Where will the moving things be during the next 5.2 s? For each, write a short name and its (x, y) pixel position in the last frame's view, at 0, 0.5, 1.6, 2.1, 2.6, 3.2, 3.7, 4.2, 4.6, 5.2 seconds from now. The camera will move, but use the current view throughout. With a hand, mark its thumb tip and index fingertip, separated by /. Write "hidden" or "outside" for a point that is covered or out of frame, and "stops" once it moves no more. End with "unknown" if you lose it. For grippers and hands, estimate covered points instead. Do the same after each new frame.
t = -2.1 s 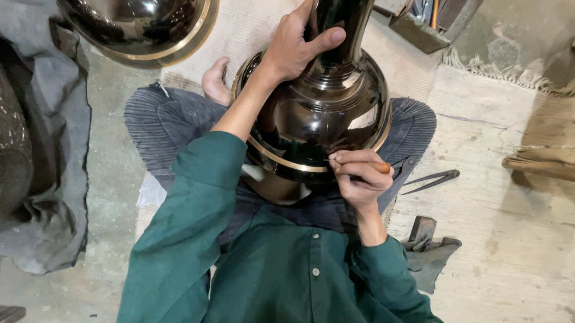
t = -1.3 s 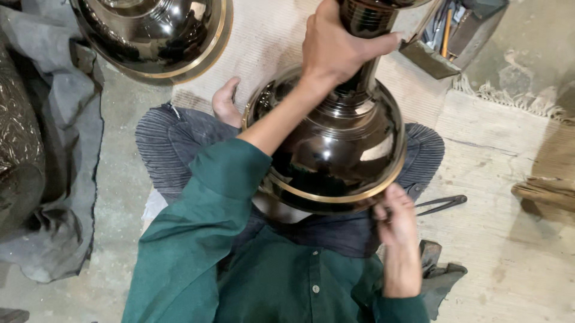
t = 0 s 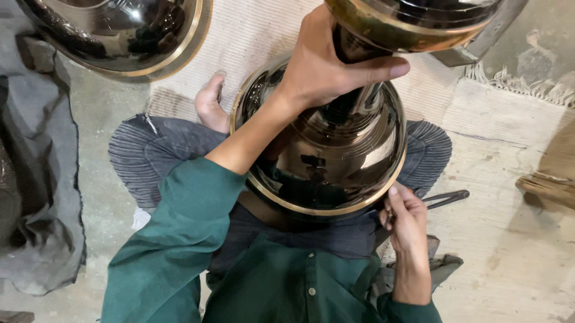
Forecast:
orange-handled scribing tool: (390, 215) (418, 176) (395, 157) (394, 157) (394, 159) (393, 162) (393, 165) (391, 167) (389, 172) (387, 182)
left hand: (401, 72)/(390, 21) (391, 74)/(382, 26) (387, 74)/(377, 30) (385, 70)/(374, 23) (383, 65)/(371, 25) (381, 55)/(368, 30) (383, 45)/(375, 30) (385, 38)/(375, 30) (385, 36)/(372, 29) (383, 36)/(361, 36)
right hand: (394, 188)/(384, 182) (382, 175)/(394, 162) (357, 156)/(365, 159) (356, 156)/(365, 162) (357, 158)/(366, 164) (356, 161)/(365, 168) (357, 162)/(365, 170) (356, 163)/(363, 172) (354, 169)/(361, 179) (353, 177)/(359, 190)

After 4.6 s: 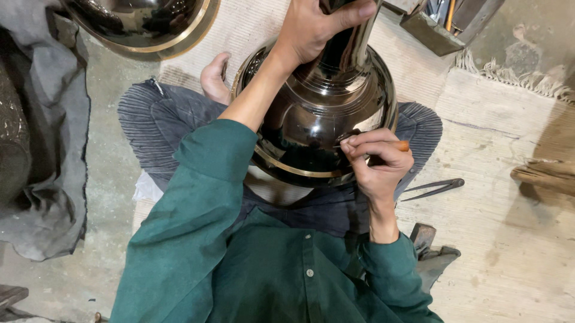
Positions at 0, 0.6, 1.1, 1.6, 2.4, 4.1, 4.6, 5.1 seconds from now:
orange-handled scribing tool: (377, 144) (375, 154) (372, 163) (372, 165) (381, 140) (373, 124) stops
left hand: (368, 14)/(359, 12) (366, 13)/(350, 21) (367, 12)/(352, 19) (369, 12)/(356, 15) (391, 10)/outside unknown
right hand: (346, 143)/(352, 151) (344, 151)/(350, 162) (346, 159)/(349, 169) (346, 162)/(349, 171) (355, 142)/(364, 149) (339, 122)/(345, 124) stops

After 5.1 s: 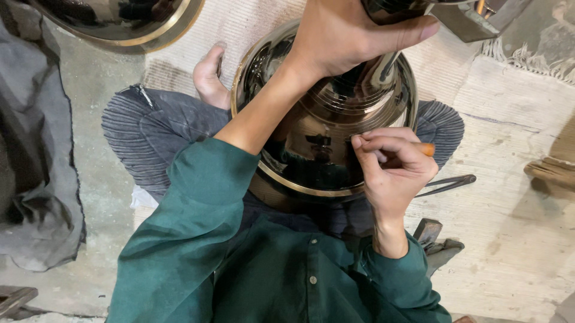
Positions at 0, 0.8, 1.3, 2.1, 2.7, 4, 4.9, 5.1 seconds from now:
orange-handled scribing tool: (399, 145) (396, 143) (396, 148) (393, 153) (391, 159) (387, 175) (384, 182) (383, 182)
left hand: (427, 37)/(407, 12) (428, 25)/(416, 7) (433, 19)/(421, 1) (434, 10)/outside (432, 5)/(410, 4) outside/(394, 5) stops
right hand: (357, 136)/(366, 145) (356, 136)/(363, 143) (356, 139)/(365, 148) (353, 144)/(361, 153) (353, 147)/(360, 157) (347, 165)/(356, 177) (349, 171)/(352, 182) (348, 169)/(352, 181)

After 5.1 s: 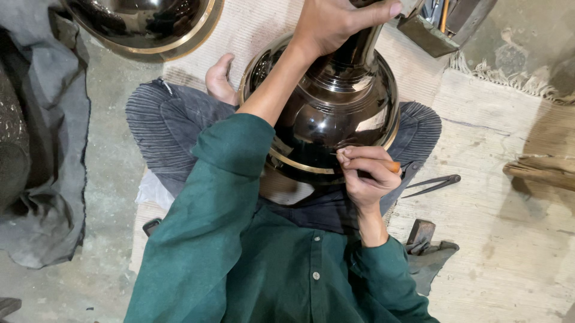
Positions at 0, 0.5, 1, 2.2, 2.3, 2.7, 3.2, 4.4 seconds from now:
orange-handled scribing tool: (371, 162) (369, 164) (368, 166) (371, 168) (371, 168) (372, 167) (374, 172) (410, 174)
right hand: (340, 155)/(345, 163) (340, 157)/(342, 165) (339, 158)/(342, 167) (342, 161)/(347, 169) (341, 161)/(348, 170) (346, 162)/(353, 171) (351, 171)/(360, 175) (394, 161)/(395, 164)

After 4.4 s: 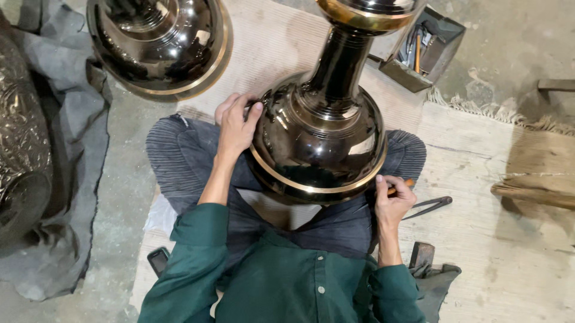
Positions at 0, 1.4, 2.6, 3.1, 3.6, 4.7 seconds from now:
orange-handled scribing tool: (395, 188) (394, 183) (363, 148) (339, 129) (428, 181) (399, 210)
right hand: (380, 177)/(382, 180) (379, 172)/(380, 178) (339, 143)/(347, 135) (319, 129)/(323, 123) (422, 173)/(426, 166) (380, 211)/(387, 212)

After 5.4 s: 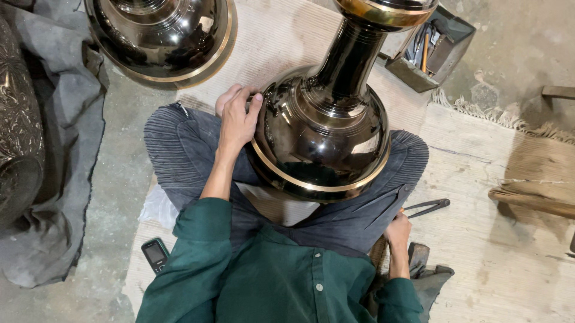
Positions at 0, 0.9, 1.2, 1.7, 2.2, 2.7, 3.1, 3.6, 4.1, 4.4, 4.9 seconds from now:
dark metal divider compass: (394, 201) (394, 201) (394, 201) (394, 201) (394, 201) (395, 207) (400, 227) (366, 222) (358, 235) stops
left hand: (260, 93)/(257, 92) (260, 92)/(257, 92) (260, 93)/(257, 92) (261, 93)/(257, 93) (260, 93)/(257, 90) (260, 103)/(258, 96) (263, 136)/(269, 129) (366, 235)/(383, 179) (361, 218)/(365, 212) (356, 221)/(358, 220) (351, 222)/(352, 220)
right hand: (381, 211)/(388, 213) (381, 210)/(388, 213) (381, 211)/(388, 213) (382, 212)/(388, 214) (391, 221)/(406, 209) (394, 217)/(396, 204) (407, 225)/(402, 221) (377, 216)/(367, 209) (365, 224)/(351, 225) (361, 226)/(349, 224) (359, 227)/(347, 227)

